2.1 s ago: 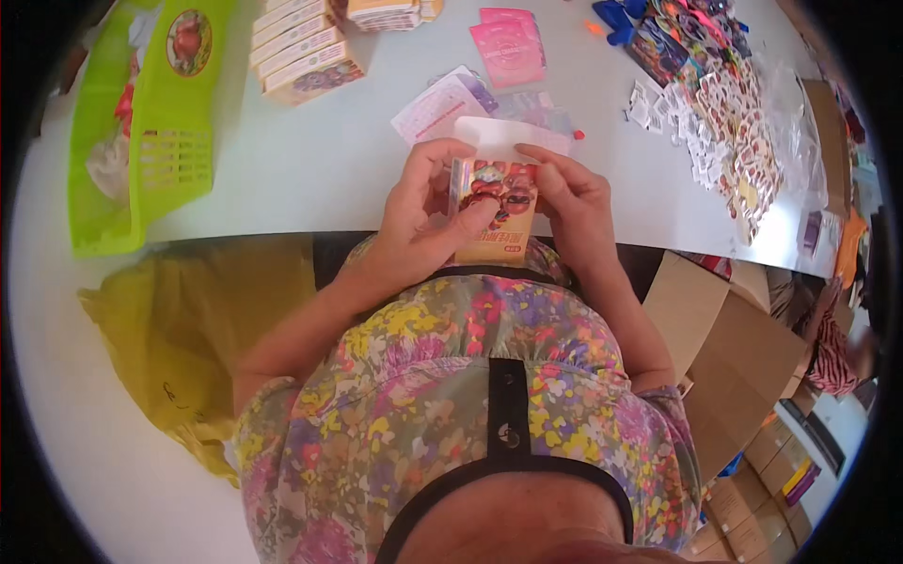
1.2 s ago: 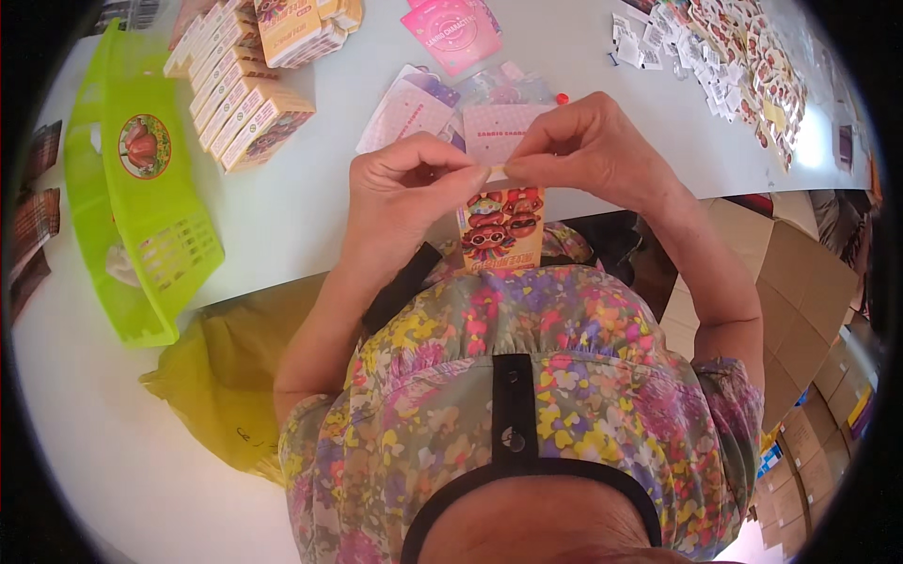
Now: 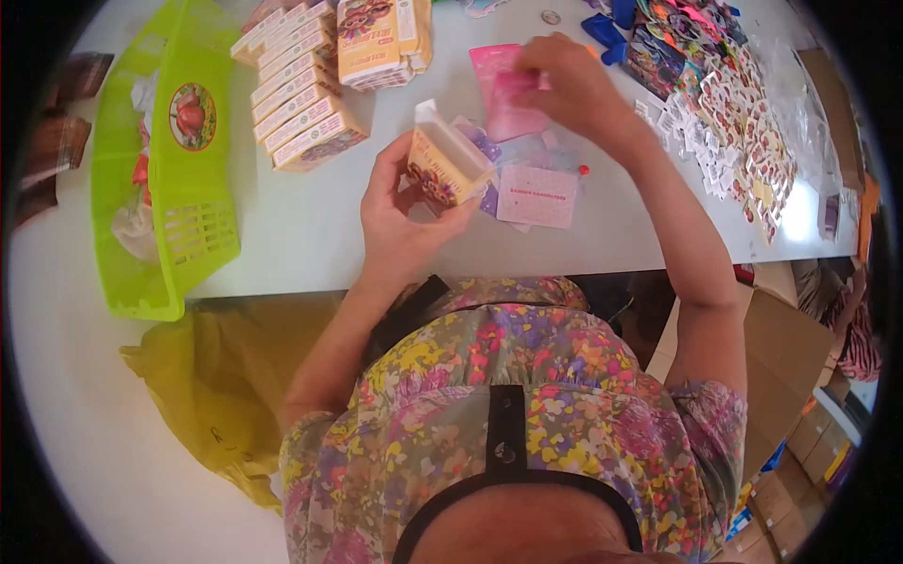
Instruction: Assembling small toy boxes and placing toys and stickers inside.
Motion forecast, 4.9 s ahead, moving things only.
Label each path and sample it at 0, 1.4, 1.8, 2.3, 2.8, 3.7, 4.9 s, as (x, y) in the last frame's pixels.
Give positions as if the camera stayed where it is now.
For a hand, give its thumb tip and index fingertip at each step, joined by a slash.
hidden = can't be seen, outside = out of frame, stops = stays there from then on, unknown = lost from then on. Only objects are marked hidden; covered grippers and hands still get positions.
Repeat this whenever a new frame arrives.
yellow cartoon toy box: (447, 165) (479, 156) (457, 149) (465, 151) (487, 128) (482, 146) (501, 169)
pink character card: (514, 102) (497, 139) (478, 133) (485, 138) (511, 108) (508, 124) (524, 149)
green snack packet: hidden outside outside outside outside (563, 116) (522, 153)
left hand: (471, 203)/(421, 133) (502, 186)/(458, 126) (488, 176)/(434, 113) (494, 186)/(445, 116) (506, 156)/(464, 95) (498, 173)/(460, 108) (523, 196)/(484, 126)
right hand: (523, 93)/(513, 67) (512, 28)/(506, 10) outside outside (592, 4)/outside (583, 142)/(586, 138) (647, 136)/(654, 120)

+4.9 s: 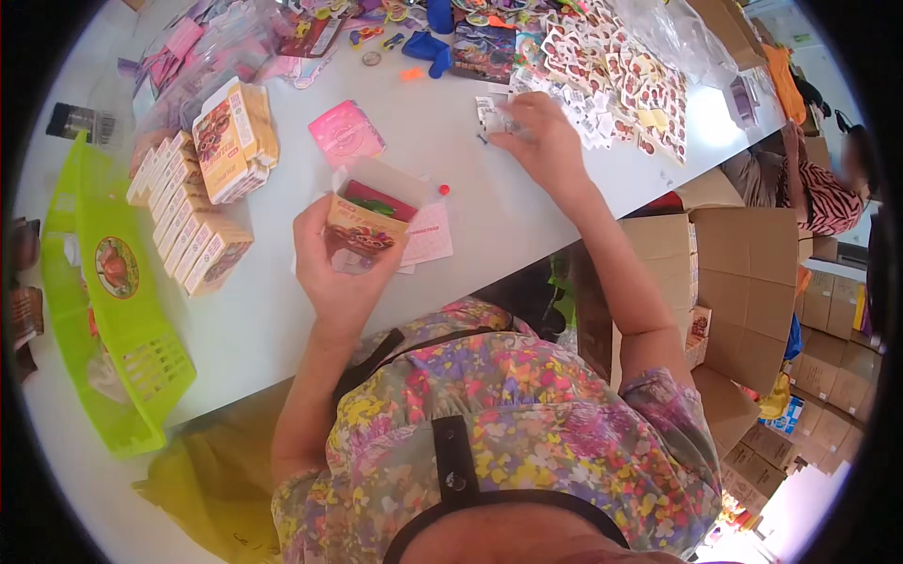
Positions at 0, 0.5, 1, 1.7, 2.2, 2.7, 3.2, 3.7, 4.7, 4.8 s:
yellow cartoon toy box: (367, 226) (384, 226) (386, 225) (375, 226) (378, 228) (370, 228) (410, 157) (381, 161) (479, 170) (528, 165)
pink character card: (382, 197) (401, 203) (401, 203) (373, 192) (373, 187) (366, 188) (425, 122) (446, 131) (490, 151) (546, 148)
green snack packet: (372, 206) (394, 210) (393, 211) hidden hidden hidden (416, 128) hidden hidden (545, 146)
small white barcode label: (491, 120) (491, 131) (495, 139) (386, 205) (387, 200) (407, 248) (444, 168) hidden hidden hidden
yellow-backed cartoon sticker: hidden hidden hidden hidden hidden hidden hidden (654, 120) (626, 92) (584, 106)
left hand: (399, 240)/(336, 195) (411, 244)/(357, 195) (411, 244)/(357, 196) (408, 233)/(346, 200) (408, 238)/(348, 203) (414, 237)/(349, 194) (444, 171)/(373, 130) (426, 186)/(356, 138) (498, 219)/(469, 128) (533, 215)/(512, 114)
right hand: (507, 125)/(507, 108) (496, 119)/(495, 114) (500, 137)/(503, 128) (404, 203)/(386, 193) (403, 190)/(384, 175) (402, 181)/(389, 162) (443, 176)/(455, 162) (646, 118)/(655, 111) (634, 97)/(631, 84) (596, 110)/(593, 94)

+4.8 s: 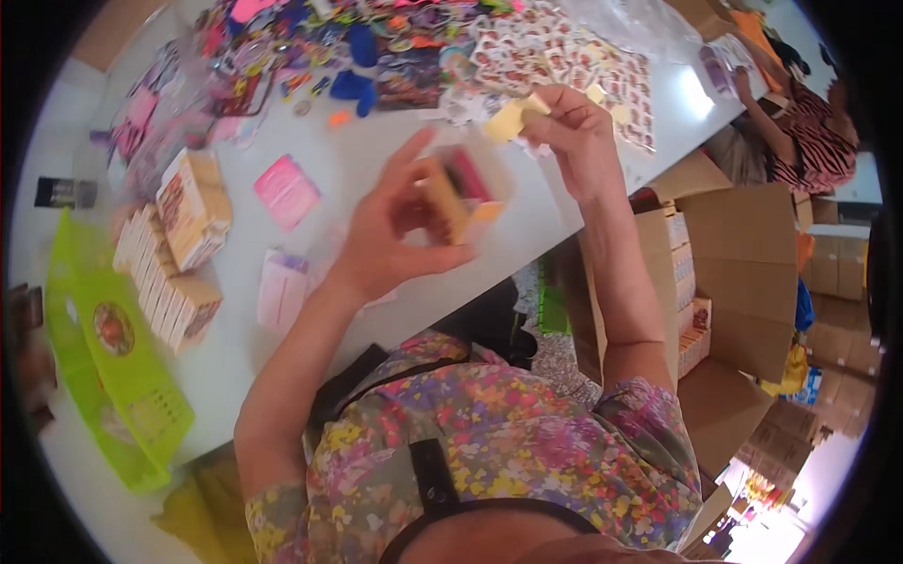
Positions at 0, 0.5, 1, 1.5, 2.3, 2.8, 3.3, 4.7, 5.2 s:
yellow cartoon toy box: (451, 197) (409, 211) (371, 222) (334, 242) (370, 306) (364, 343) (364, 343) (202, 332) (202, 332)
yellow cartoon toy box: (186, 207) (186, 207) (186, 207) (186, 207) (186, 207) (186, 207) (186, 207) (186, 207) (192, 177)
pink character card: (468, 175) (427, 185) (388, 196) (326, 207) (357, 272) hidden hidden hidden hidden
green snack packet: (454, 179) (400, 188) (372, 199) hidden hidden hidden hidden hidden hidden
yellow-backed cartoon sticker: (514, 117) (433, 154) hidden hidden hidden hidden hidden hidden hidden
yellow-backed cartoon sticker: hidden (594, 96) (443, 164) (314, 225) hidden hidden hidden hidden hidden
left hand: (463, 250)/(430, 145) (427, 267)/(424, 160) (399, 252)/(347, 191) (371, 251)/(299, 218) (373, 323)/(325, 275) (345, 320)/(333, 310) (336, 321)/(330, 312) (242, 343)/(226, 341) (251, 311)/(234, 305)
right hand: (527, 118)/(522, 101) (570, 91)/(580, 70) (450, 163)/(446, 156) (352, 231)/(334, 213) (376, 272)/(373, 249) (375, 311)/(366, 301) (365, 302)/(362, 297) (263, 205)/(258, 162) (216, 171)/(234, 163)

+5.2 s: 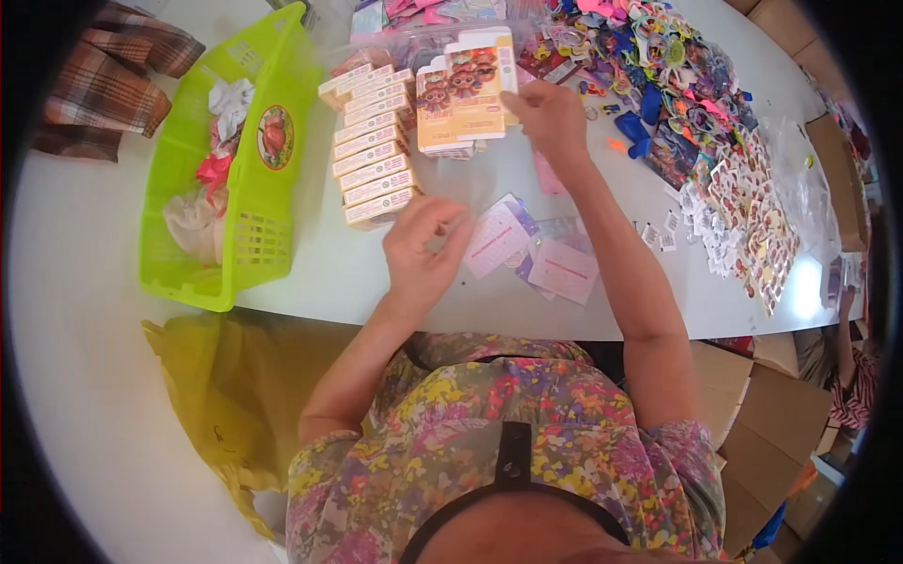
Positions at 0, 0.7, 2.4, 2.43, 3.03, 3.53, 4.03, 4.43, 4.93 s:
yellow cartoon toy box: (480, 85) (565, 250) (546, 318) (545, 318) (505, 233) (519, 220) (526, 218) (533, 229) (554, 232)
green Pochacco card with pink back: (549, 172) (549, 172) (549, 172) (549, 172) (549, 172) (558, 154) (645, 193) (604, 226) (602, 216)
left hand: (467, 226)/(460, 210) (589, 277)/(583, 240) (533, 283)/(535, 281) (533, 286)/(534, 285) (529, 273)/(483, 194) (532, 259)/(494, 184) (532, 241)/(500, 185) (522, 247)/(517, 192) (545, 261)/(535, 199)
right hand: (503, 98)/(514, 104) (576, 251)/(575, 224) (574, 302)/(568, 292) (573, 307)/(568, 297) (556, 186)/(559, 152) (568, 183)/(560, 170) (670, 191)/(667, 167) (628, 206)/(626, 193) (605, 210)/(606, 196)

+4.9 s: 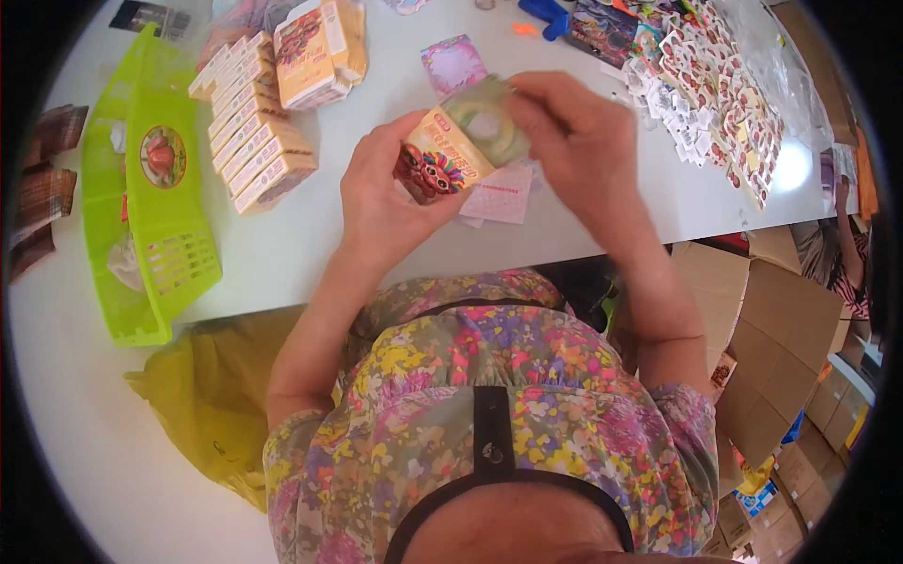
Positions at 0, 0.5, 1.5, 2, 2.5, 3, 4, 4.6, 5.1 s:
yellow cartoon toy box: (440, 158) (452, 153) (440, 128) (448, 135) (471, 152) (455, 147) (479, 147) (511, 151) (607, 145)
green Pochacco card with pink back: (487, 123) (473, 128) (463, 103) hidden hidden hidden (524, 139) hidden hidden
dark printed foil packet: (602, 31) (602, 31) (571, 18) (508, 105) (499, 136) (494, 106) (494, 110) hidden hidden
blue plastic toy: (546, 14) (546, 14) outside (492, 78) (491, 84) (489, 91) (504, 104) (525, 118) (620, 108)
small white barcode label: hidden hidden hidden hidden hidden (624, 101) (612, 119) (620, 127) (628, 137)
left hand: (458, 189)/(422, 123) (477, 180)/(431, 114) (467, 157)/(417, 92) (459, 160)/(427, 93) (455, 176)/(449, 110) (473, 167)/(448, 107) (492, 171)/(461, 98) (533, 183)/(511, 105) (611, 188)/(591, 110)
right hand: (506, 111)/(502, 94) (613, 68)/(616, 61) (570, 28)/(573, 14) (540, 109)/(542, 100) (525, 138)/(525, 135) (513, 119)/(499, 97) (613, 106)/(613, 102) (569, 151)/(562, 143) (726, 153)/(712, 150)

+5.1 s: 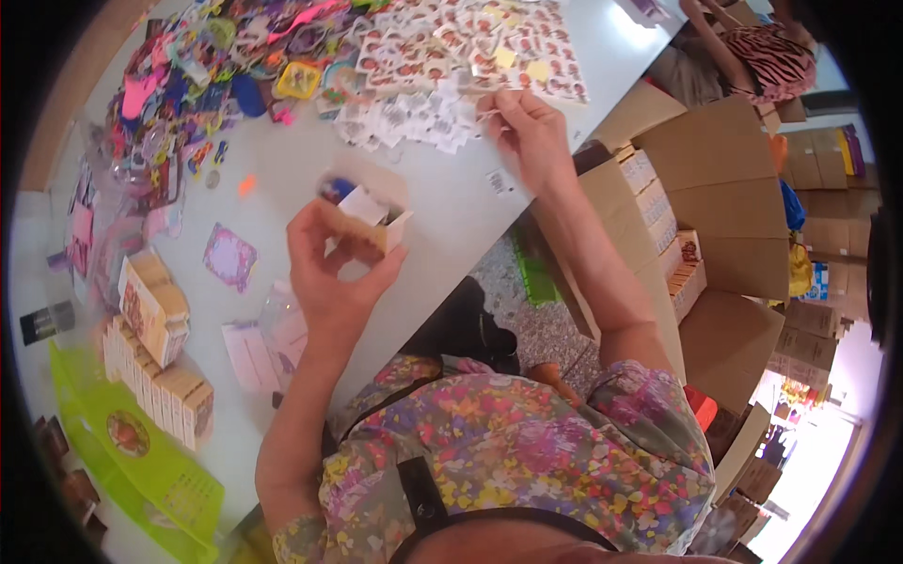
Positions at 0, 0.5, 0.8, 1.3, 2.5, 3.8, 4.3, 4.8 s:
yellow cartoon toy box: (361, 223) (350, 238) (362, 243) (360, 228) (253, 297) (283, 309) (271, 309) (334, 366)
green Pochacco card with pink back: hidden hidden hidden hidden hidden hidden (253, 281) (310, 338)
blue plastic toy: (337, 189) (326, 208) (361, 204) (349, 191) (228, 262) hidden hidden hidden
small white barcode label: (363, 206) (351, 223) (360, 217) (373, 208) hidden hidden hidden hidden
small white barcode label: (499, 182) (483, 177) (457, 188) (404, 211) hidden hidden hidden hidden
yellow-backed cartoon sticker: (505, 58) (505, 58) (505, 58) (490, 51) (244, 268) hidden hidden hidden
left hand: (394, 254)/(327, 207) (383, 262)/(314, 215) (389, 254)/(336, 210) (394, 249)/(332, 200) (291, 296)/(222, 280) (317, 302)/(242, 302) (314, 305)/(237, 295) (329, 371)/(303, 351)
right hand: (497, 98)/(483, 108) (483, 179)/(484, 167) (400, 207)/(395, 198) (494, 69)/(483, 58) (367, 263)/(358, 255) (290, 319)/(258, 300) (285, 300)/(265, 249) (330, 327)/(318, 319)

